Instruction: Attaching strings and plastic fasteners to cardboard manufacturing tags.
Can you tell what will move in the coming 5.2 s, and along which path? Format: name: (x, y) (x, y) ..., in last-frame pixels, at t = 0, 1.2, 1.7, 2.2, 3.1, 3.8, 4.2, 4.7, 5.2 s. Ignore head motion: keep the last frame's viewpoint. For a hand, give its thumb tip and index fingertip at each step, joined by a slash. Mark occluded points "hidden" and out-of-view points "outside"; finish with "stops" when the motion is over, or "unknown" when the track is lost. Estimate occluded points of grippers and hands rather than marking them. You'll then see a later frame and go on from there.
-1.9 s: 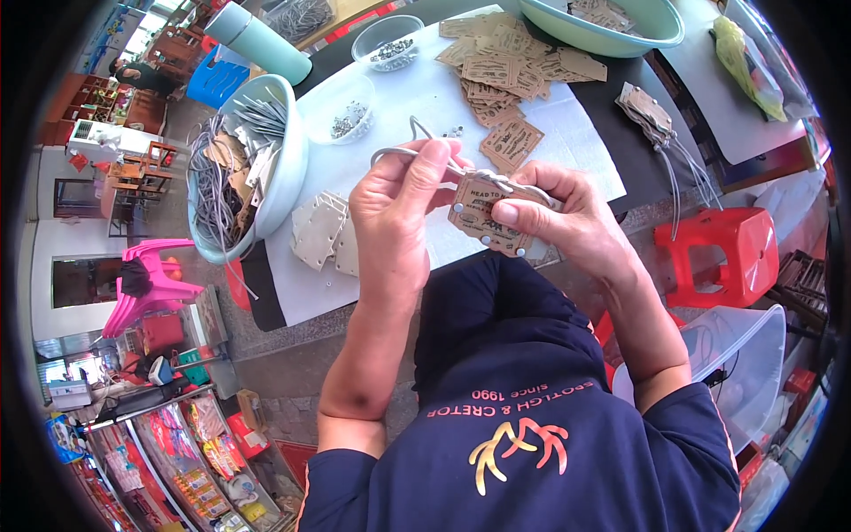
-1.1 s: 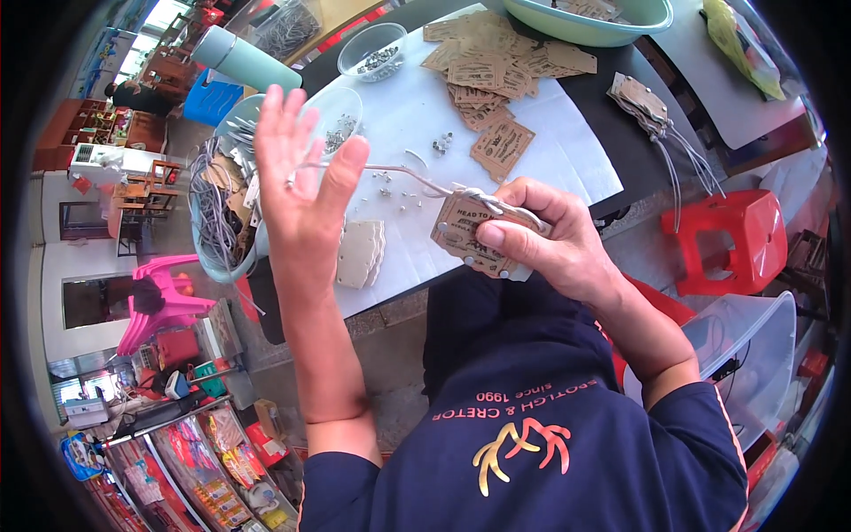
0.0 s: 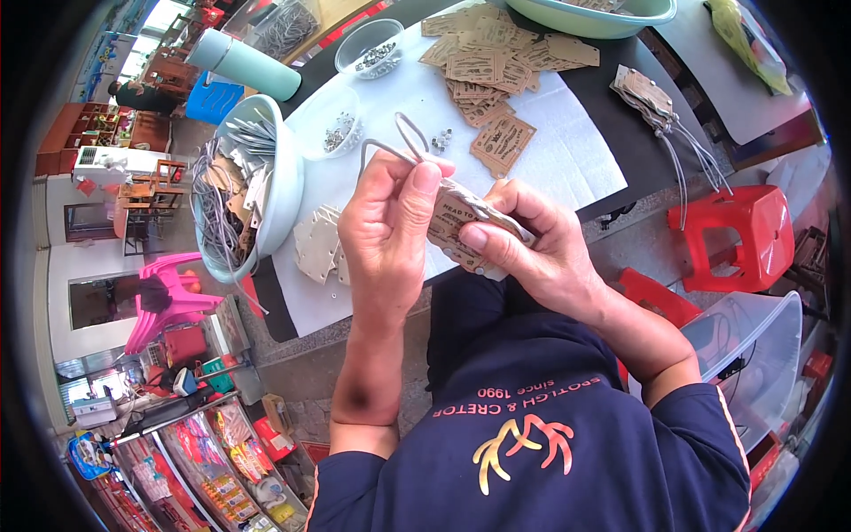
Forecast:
brown printed cardboard tag: (468, 229) (461, 221) (457, 223) (441, 229) (419, 261) (406, 257) (406, 254) (387, 222) (387, 228)
grey cord: (406, 144) (403, 158) (400, 169) (411, 175) (432, 162) (428, 161) (432, 163) (424, 136) (418, 153)
left hand: (421, 170)/(438, 171) (406, 192)/(424, 174) (450, 239)/(426, 181) (445, 231)/(424, 179) (414, 228)/(423, 192) (405, 220)/(416, 190) (414, 217)/(426, 189) (380, 190)/(385, 168) (394, 199)/(389, 174)
right hand: (473, 237)/(474, 228) (474, 234)/(467, 201) (471, 235)/(464, 204) (463, 247)/(459, 219) (439, 135)/(415, 153) (436, 127)/(416, 153) (431, 125)/(411, 149) (446, 179)/(423, 186) (432, 198)/(420, 201)

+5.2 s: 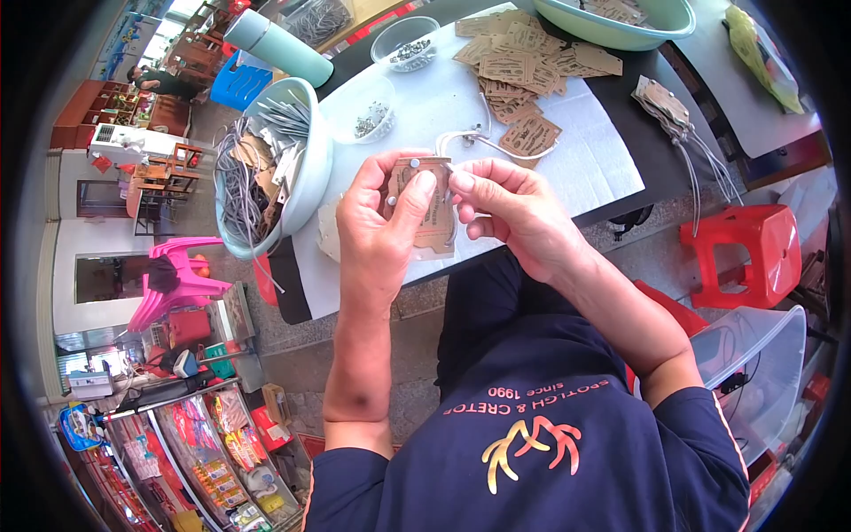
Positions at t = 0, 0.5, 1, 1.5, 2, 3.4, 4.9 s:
brown printed cardboard tag: (420, 206) (422, 209) (427, 215) (429, 213) (434, 207) (434, 183) (413, 174)
grey cord: (455, 138) (455, 143) (462, 146) (478, 146) (484, 150) (480, 147) (474, 149)
left hand: (430, 178)/(426, 156) (422, 180)/(424, 158) (420, 175)/(433, 155) (418, 177)/(458, 162) (442, 175)/(434, 135) (403, 185)/(444, 171) (414, 181)/(443, 173)
right hand: (465, 181)/(452, 184) (477, 178)/(458, 186) (476, 187)/(458, 186) (480, 190)/(458, 184) (479, 183)/(465, 191) (486, 151)/(481, 171) (494, 149)/(469, 168)

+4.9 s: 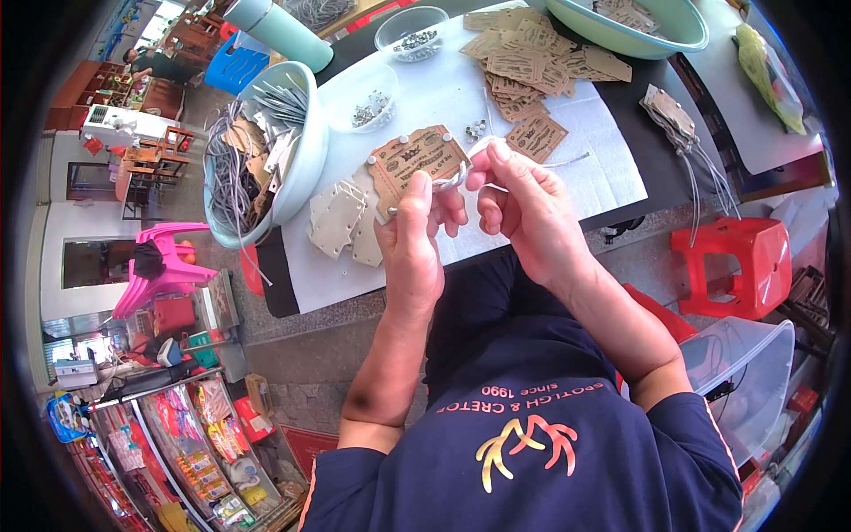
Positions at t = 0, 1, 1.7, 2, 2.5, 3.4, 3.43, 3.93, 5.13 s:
brown printed cardboard tag: (416, 168) (419, 168) (445, 167) (448, 167) (444, 167) (461, 182) (461, 189) (455, 207) (452, 201)
grey cord: (481, 145) (478, 150) (510, 145) (514, 142) (509, 146) (520, 146) (515, 147) (461, 159) (456, 148)
left hand: (417, 176)/(447, 168) (417, 176)/(449, 186) (422, 174)/(449, 191) (426, 173)/(472, 176) (419, 173)/(462, 181) (407, 176)/(425, 147) (408, 176)/(419, 146) (466, 209)/(458, 183) (460, 176)/(463, 171)
right hand: (503, 147)/(475, 165) (490, 166)/(474, 185) (503, 151)/(491, 167) (504, 157)/(494, 173) (504, 165)/(488, 173) (512, 176)/(498, 147) (509, 179)/(493, 145) (496, 204)/(492, 185) (493, 187)/(501, 164)

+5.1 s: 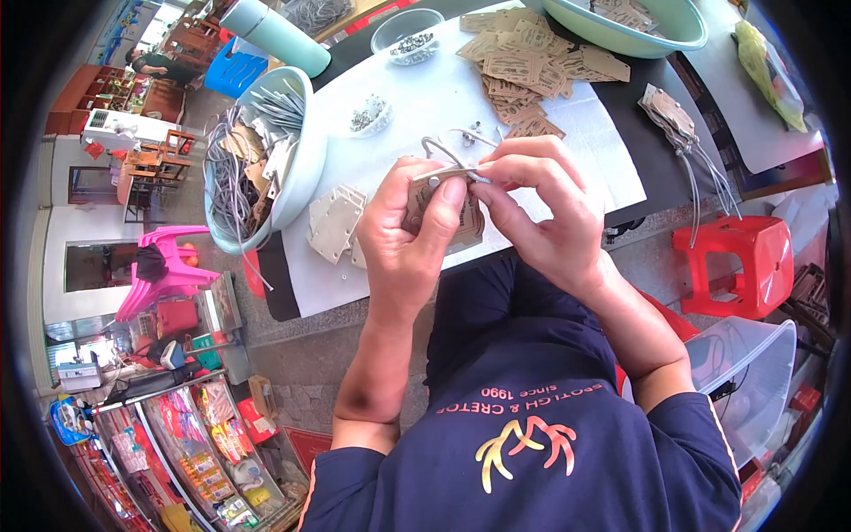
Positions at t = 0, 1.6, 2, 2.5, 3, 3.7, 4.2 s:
brown printed cardboard tag: (447, 207) (413, 186) (429, 202) (435, 205) (437, 196) (420, 194) (408, 189)
grey cord: (449, 154) (461, 244) (477, 221) (445, 159) (475, 195) (488, 196) (469, 200)
left hand: (454, 183)/(457, 177) (408, 160)/(413, 150) (432, 195)/(430, 181) (444, 197)/(438, 184) (445, 185)/(444, 172) (418, 176)/(418, 162) (418, 174)/(416, 161)
right hand: (488, 192)/(495, 170) (466, 325)/(448, 303) (581, 183)/(533, 190) (471, 202)/(475, 187) (478, 227)/(485, 204) (528, 189)/(510, 226) (484, 215)/(488, 200)

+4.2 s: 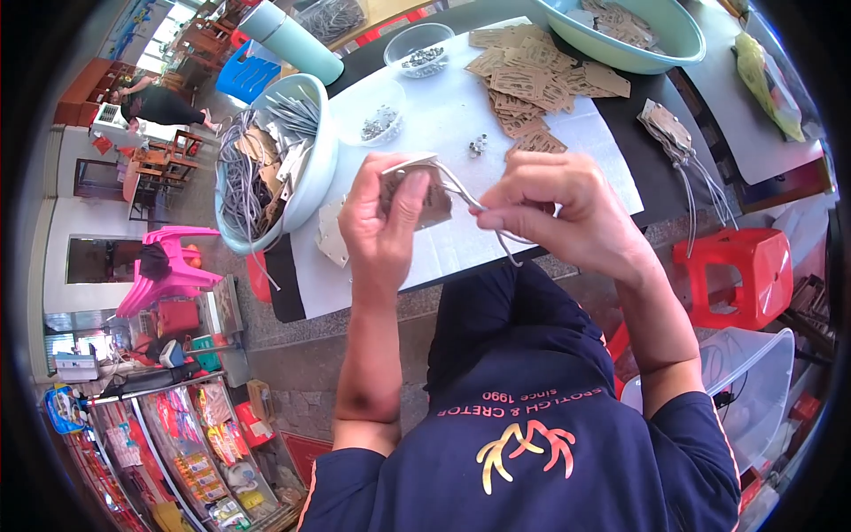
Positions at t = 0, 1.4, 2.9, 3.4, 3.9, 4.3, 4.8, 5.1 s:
brown printed cardboard tag: (419, 194) (467, 218) (449, 240) (465, 252) (460, 251) (457, 253) (459, 259) (456, 252)
grey cord: (476, 206) (558, 176) (541, 202) (517, 153) (515, 150) (517, 159) (514, 155) (559, 234)
left hand: (429, 181)/(428, 169) (482, 176)/(476, 189) (475, 216)/(462, 196) (494, 234)/(491, 216) (486, 228)/(485, 216) (482, 232)/(484, 218) (483, 241)/(487, 226) (474, 235)/(474, 218)
right hand: (490, 220)/(493, 206) (627, 53)/(612, 19) (599, 106)/(556, 154) (627, 48)/(569, 41) (599, 55)/(562, 35) (563, 70)/(547, 63) (573, 38)/(543, 44) (535, 115)/(514, 111)

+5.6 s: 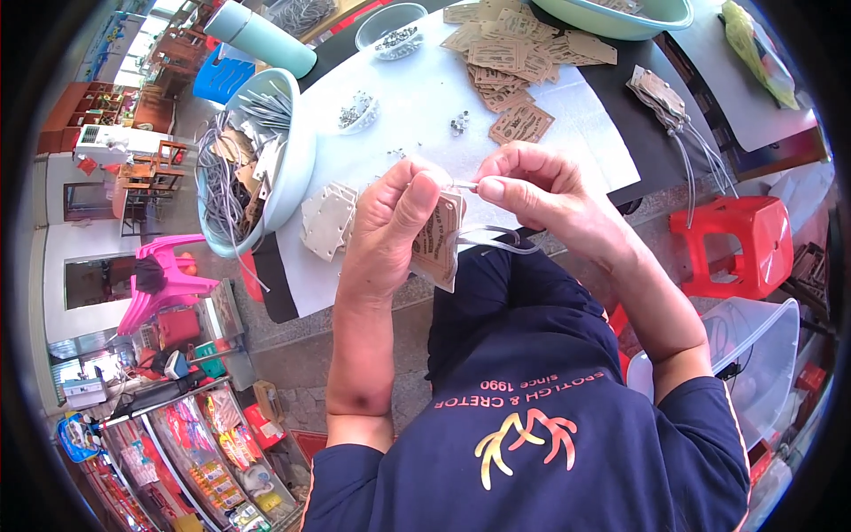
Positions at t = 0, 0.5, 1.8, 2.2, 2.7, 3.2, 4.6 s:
brown printed cardboard tag: (436, 239) (434, 238) (441, 241) (455, 230) (448, 219) (453, 208) (456, 215)
grey cord: (499, 237) (493, 248) (487, 241) (498, 224) (486, 215) (497, 222) (494, 219)
left hand: (424, 178)/(439, 196) (424, 171)/(437, 191) (433, 175)/(437, 189) (441, 167)/(441, 180) (440, 158)/(448, 174) (438, 180)/(446, 169) (444, 176)/(438, 152)
right hand: (487, 187)/(480, 188) (480, 211)/(464, 208) (470, 197)/(456, 194) (477, 195)/(468, 186) (468, 185)/(460, 179) (466, 189)/(464, 181) (463, 187)/(457, 186)

